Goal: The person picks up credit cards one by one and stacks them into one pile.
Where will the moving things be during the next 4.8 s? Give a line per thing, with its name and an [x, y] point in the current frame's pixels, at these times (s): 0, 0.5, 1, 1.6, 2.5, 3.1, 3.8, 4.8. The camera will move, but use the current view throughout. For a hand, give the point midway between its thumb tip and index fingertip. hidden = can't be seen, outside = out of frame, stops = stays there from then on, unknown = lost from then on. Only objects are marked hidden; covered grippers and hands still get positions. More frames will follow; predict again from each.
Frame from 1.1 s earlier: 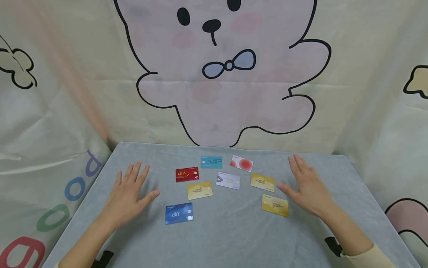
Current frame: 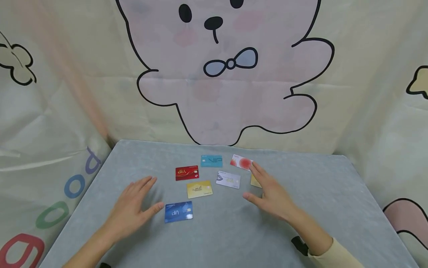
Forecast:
left hand: [161, 193] [168, 198] [172, 202] [169, 204] [169, 211] [172, 216] stops
right hand: [249, 181] [228, 189] [216, 193] [202, 200] [193, 208] [192, 211] stops

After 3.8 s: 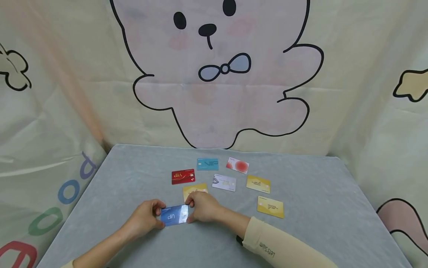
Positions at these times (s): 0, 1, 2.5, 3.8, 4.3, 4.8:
dark blue VIP card: [175, 215] [174, 216] [182, 214] [213, 219] [223, 222] [229, 223]
left hand: [167, 220] [165, 221] [174, 217] [205, 221] [216, 223] [221, 224]
right hand: [188, 217] [188, 215] [196, 212] [226, 217] [236, 220] [242, 222]

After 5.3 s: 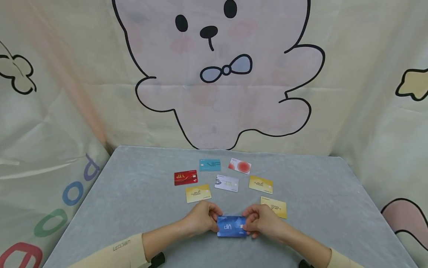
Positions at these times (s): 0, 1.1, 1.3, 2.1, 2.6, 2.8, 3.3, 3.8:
left hand: [224, 226] [223, 228] [224, 227] [225, 227] [224, 227] [223, 221] [227, 206] [236, 198]
right hand: [245, 225] [244, 227] [244, 227] [244, 228] [245, 226] [248, 222] [258, 214] [270, 207]

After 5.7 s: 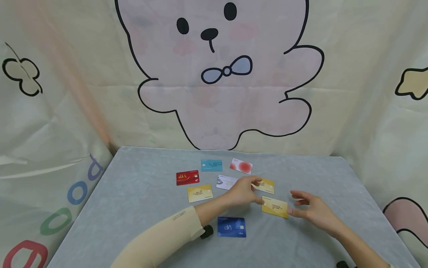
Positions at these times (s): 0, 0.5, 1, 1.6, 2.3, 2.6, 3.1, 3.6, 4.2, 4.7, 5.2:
left hand: [267, 193] [267, 197] [267, 201] [267, 205] [267, 205] [267, 205] [266, 205] [266, 205] [268, 204] [265, 201] [261, 203]
right hand: [293, 202] [293, 203] [291, 206] [289, 208] [289, 210] [290, 209] [290, 207] [290, 204] [290, 202] [287, 200] [282, 201]

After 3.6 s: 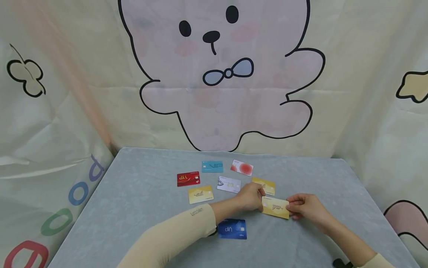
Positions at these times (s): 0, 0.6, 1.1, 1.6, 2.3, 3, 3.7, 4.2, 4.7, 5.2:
gold VIP card: [276, 208] [276, 206] [274, 205] [269, 206] [261, 207] [250, 209] [242, 211] [238, 215] [235, 220] [232, 225]
left hand: [267, 206] [269, 205] [266, 203] [262, 205] [253, 205] [243, 206] [233, 209] [231, 212] [228, 217] [225, 222]
right hand: [291, 205] [291, 204] [288, 202] [283, 203] [275, 203] [263, 204] [254, 208] [250, 212] [247, 218] [245, 223]

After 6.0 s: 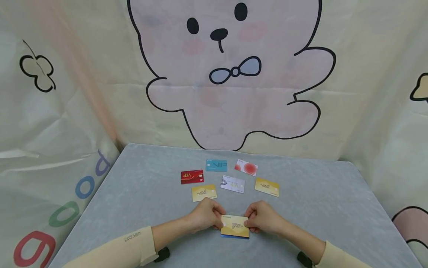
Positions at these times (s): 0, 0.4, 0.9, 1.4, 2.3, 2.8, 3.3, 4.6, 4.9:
left hand: [228, 223] [228, 224] [228, 226] [228, 226] [223, 220] [207, 200] [198, 191] [185, 181] [191, 187]
right hand: [248, 225] [249, 227] [249, 227] [249, 227] [249, 220] [246, 208] [239, 197] [222, 185] [219, 187]

